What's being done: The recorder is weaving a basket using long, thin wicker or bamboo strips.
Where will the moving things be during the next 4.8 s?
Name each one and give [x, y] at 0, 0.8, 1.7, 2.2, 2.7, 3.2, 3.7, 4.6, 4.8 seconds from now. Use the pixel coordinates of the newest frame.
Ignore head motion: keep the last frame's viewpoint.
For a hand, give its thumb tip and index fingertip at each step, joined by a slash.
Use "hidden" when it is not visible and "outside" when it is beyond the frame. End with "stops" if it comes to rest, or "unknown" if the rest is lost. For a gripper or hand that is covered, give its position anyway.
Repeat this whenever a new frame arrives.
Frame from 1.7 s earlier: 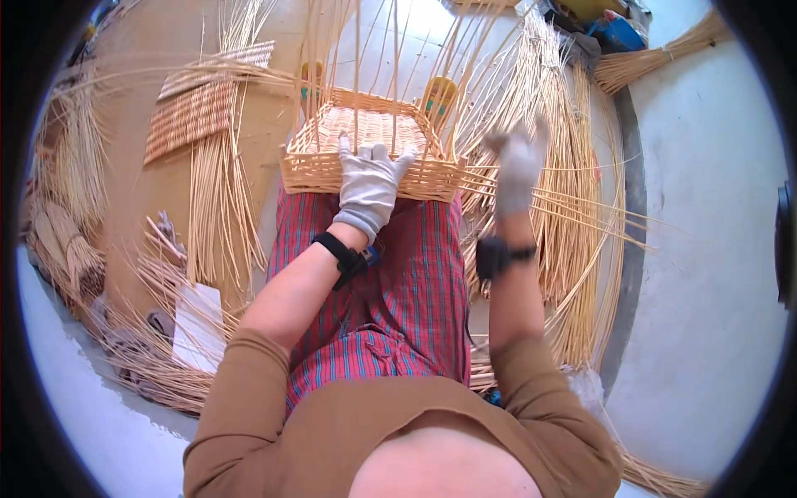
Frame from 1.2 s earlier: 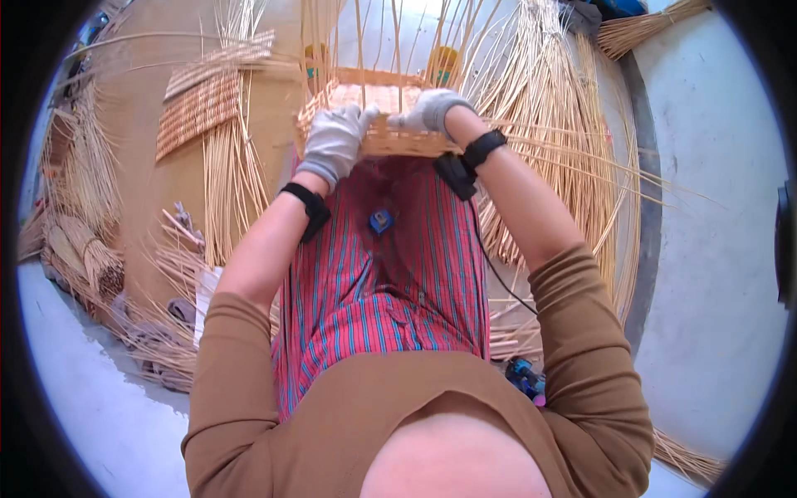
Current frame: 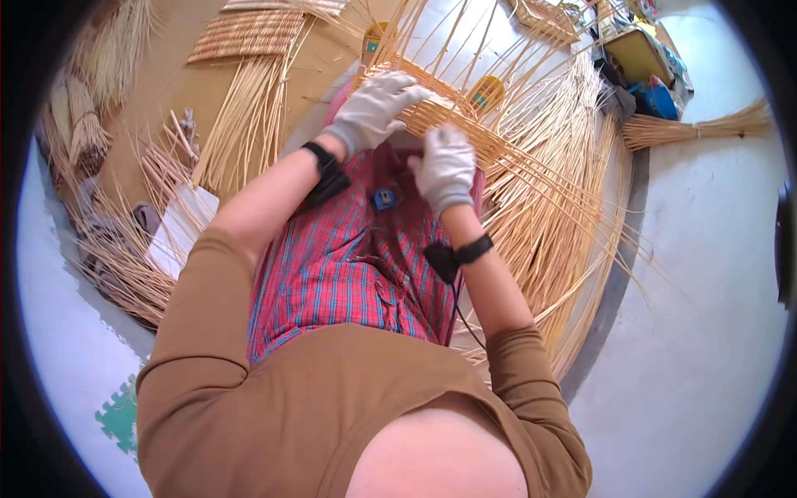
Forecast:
partly woven wicker basket: [423, 110] [428, 108] [428, 108] [437, 111] [436, 44] outside [436, 102] [429, 108] [427, 110]
blue and white tape measure: [385, 198] [406, 181] [535, 157] [547, 149] [527, 236] [657, 123] [559, 155] [513, 220] [498, 233]
left hand: [410, 121]/[427, 90] [408, 173]/[405, 168] [353, 61]/[351, 59] [394, 64]/[393, 49] [516, 55]/[506, 31] unknown
right hand: [410, 162]/[427, 138] [400, 182]/[409, 164] [521, 148]/[525, 152] [540, 139]/[536, 142] [551, 231]/[536, 223] [674, 104]/[665, 97] [576, 134]/[562, 137] [530, 196]/[522, 186] [435, 262]/[436, 245]

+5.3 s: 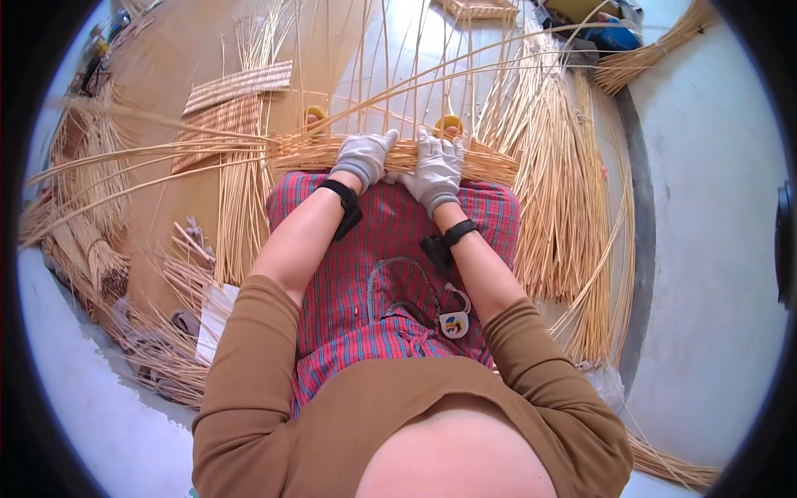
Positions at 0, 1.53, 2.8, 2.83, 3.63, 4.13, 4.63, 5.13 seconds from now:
partly woven wicker basket: [396, 156] [390, 147] [374, 155] [373, 155] [373, 157] [380, 153] [390, 150] [401, 153]
left hand: [387, 171]/[388, 139] [332, 157]/[330, 130] [446, 181]/[457, 152] [447, 179]/[455, 152] [463, 167]/[468, 162] [309, 182]/[311, 172] [323, 190]/[322, 177] [337, 171]/[346, 154]
right hand: [393, 174]/[423, 126] [344, 157]/[360, 132] [447, 114]/[442, 125] [447, 113]/[442, 124] [466, 125]/[457, 130] [492, 159]/[494, 146] [446, 191]/[451, 176] [336, 114]/[339, 102]

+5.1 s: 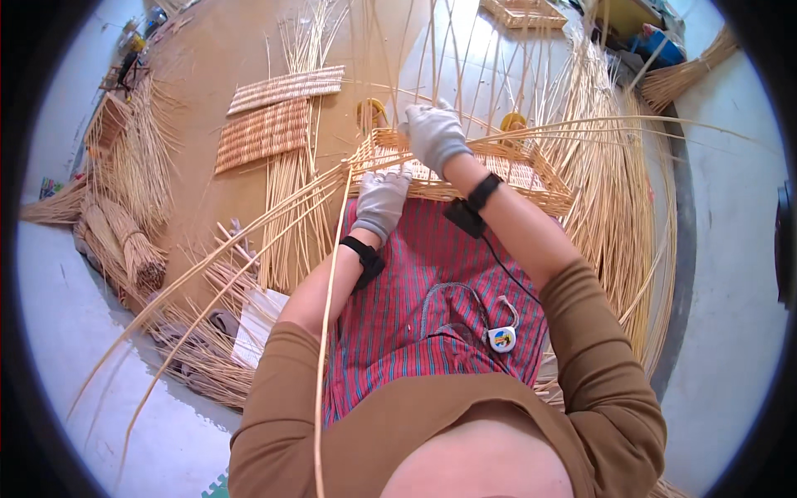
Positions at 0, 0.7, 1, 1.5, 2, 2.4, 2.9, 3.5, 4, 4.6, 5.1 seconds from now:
partly woven wicker basket: [461, 171] [456, 170] [452, 171] stops
blue and white tape measure: [502, 339] [502, 339] [502, 339] [502, 339] [502, 339] [502, 339] [503, 340] [500, 235] [445, 164] [541, 162] [590, 194]
left hand: [396, 184]/[405, 168] [402, 193]/[404, 168] [445, 193]/[459, 171] [446, 191]/[451, 179] [451, 165]/[460, 141] [444, 159]/[447, 138] [467, 195]/[466, 172] [332, 224]/[334, 224] [337, 159]/[345, 154] [334, 162]/[334, 156] [320, 159]/[323, 154]
right hand: [398, 128]/[401, 116] [412, 115]/[417, 89] [448, 128]/[453, 127] [438, 121]/[442, 121] [464, 189]/[463, 172] [450, 154]/[451, 129] [482, 353]/[484, 334] [484, 232]/[491, 236] [431, 161]/[444, 165] [524, 161]/[526, 163] [571, 187]/[574, 187]

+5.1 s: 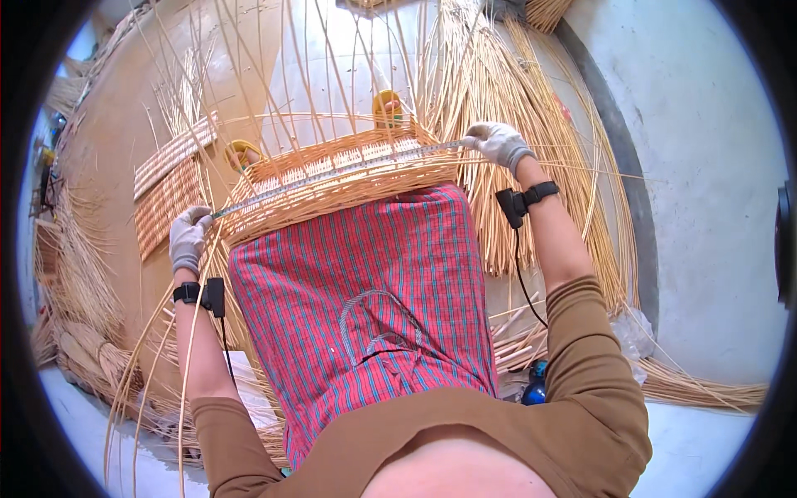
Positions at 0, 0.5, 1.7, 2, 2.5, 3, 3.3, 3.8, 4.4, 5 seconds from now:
partly woven wicker basket: [339, 178] [339, 178] [344, 172] [350, 163] [343, 163] [327, 173] [335, 175] [332, 174] [335, 176] [347, 171]
blue and white tape measure: [479, 141] [483, 140] [442, 334] stops
left hand: [207, 218]/[208, 211] [204, 211]/[204, 202] [253, 237]/[244, 223] [257, 232]/[252, 220] [242, 236]/[237, 226] [225, 269]/[220, 247] [205, 252]/[214, 237] [225, 240]/[226, 204] [254, 239]/[239, 213] [261, 222]/[235, 204]
right hand: [460, 141]/[466, 139] [468, 141]/[469, 134] [255, 231]/[248, 216] [250, 221]/[230, 196] [243, 222]/[227, 203] [238, 366]/[216, 348] [208, 338]/[206, 329] [242, 308]/[243, 299] [288, 233]/[299, 242] [306, 199]/[314, 199]

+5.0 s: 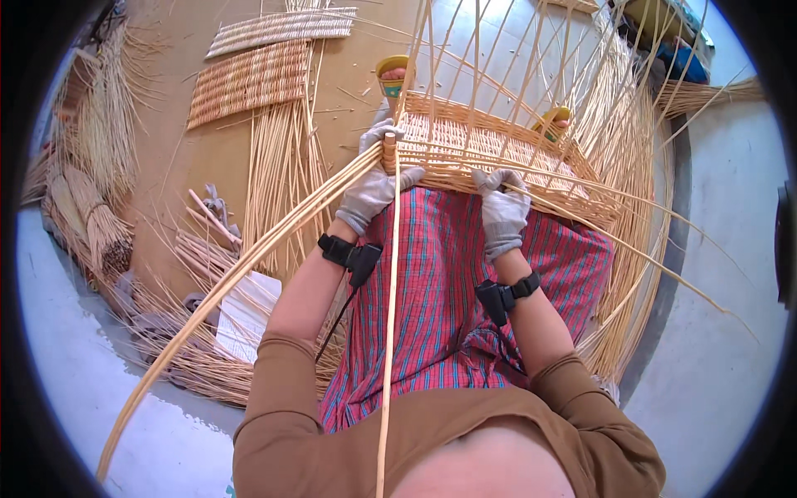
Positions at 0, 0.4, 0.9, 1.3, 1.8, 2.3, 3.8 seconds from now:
partly woven wicker basket: [502, 158] [504, 159] [499, 156] [493, 147] [477, 149] [491, 164] [496, 161]
left hand: [424, 170]/[394, 129] [419, 165]/[392, 132] [411, 166]/[393, 132] [412, 164]/[394, 132] [410, 160]/[392, 130] [404, 160]/[395, 130] [394, 158]/[387, 130]
right hand: [476, 172]/[487, 178] [449, 202]/[457, 213] [518, 171]/[514, 145] [466, 100]/[447, 80] [447, 112]/[467, 43] [436, 192]/[444, 152] [477, 165]/[489, 149]

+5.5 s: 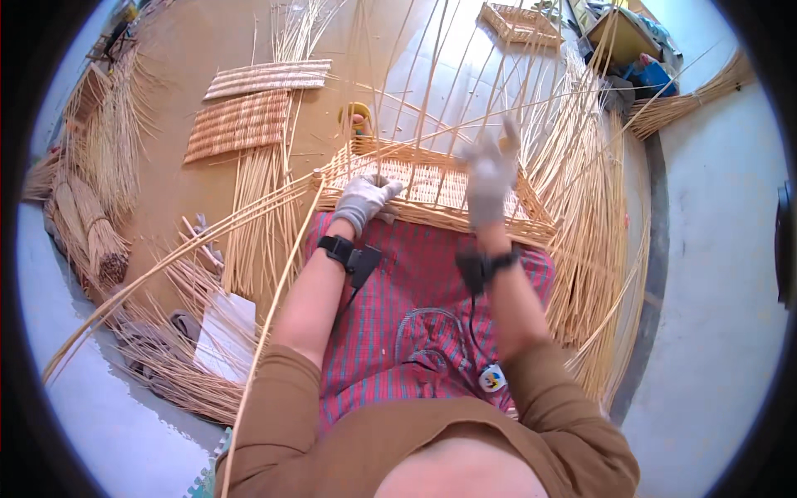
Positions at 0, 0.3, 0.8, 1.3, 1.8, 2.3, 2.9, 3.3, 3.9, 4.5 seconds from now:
partly woven wicker basket: [433, 189] [439, 191] [438, 191] [440, 193] [441, 191] [449, 197] [462, 201] [454, 198] [454, 194] [432, 189]
left hand: [400, 180]/[394, 184] [424, 193]/[420, 185] [436, 201]/[425, 199] [487, 210]/[482, 207] [491, 206]/[478, 204] [522, 219]/[517, 200] [523, 238]/[541, 217] [510, 229]/[533, 218] [509, 188]/[508, 180] [438, 222]/[444, 215]
right hand: [461, 147]/[483, 123] [470, 232]/[472, 226] [503, 190]/[512, 182] [542, 216]/[537, 214] [557, 226]/[557, 219] [554, 214]/[557, 206] [570, 220]/[557, 214] [587, 232]/[569, 225] [522, 221]/[530, 217] [549, 215]/[563, 206]

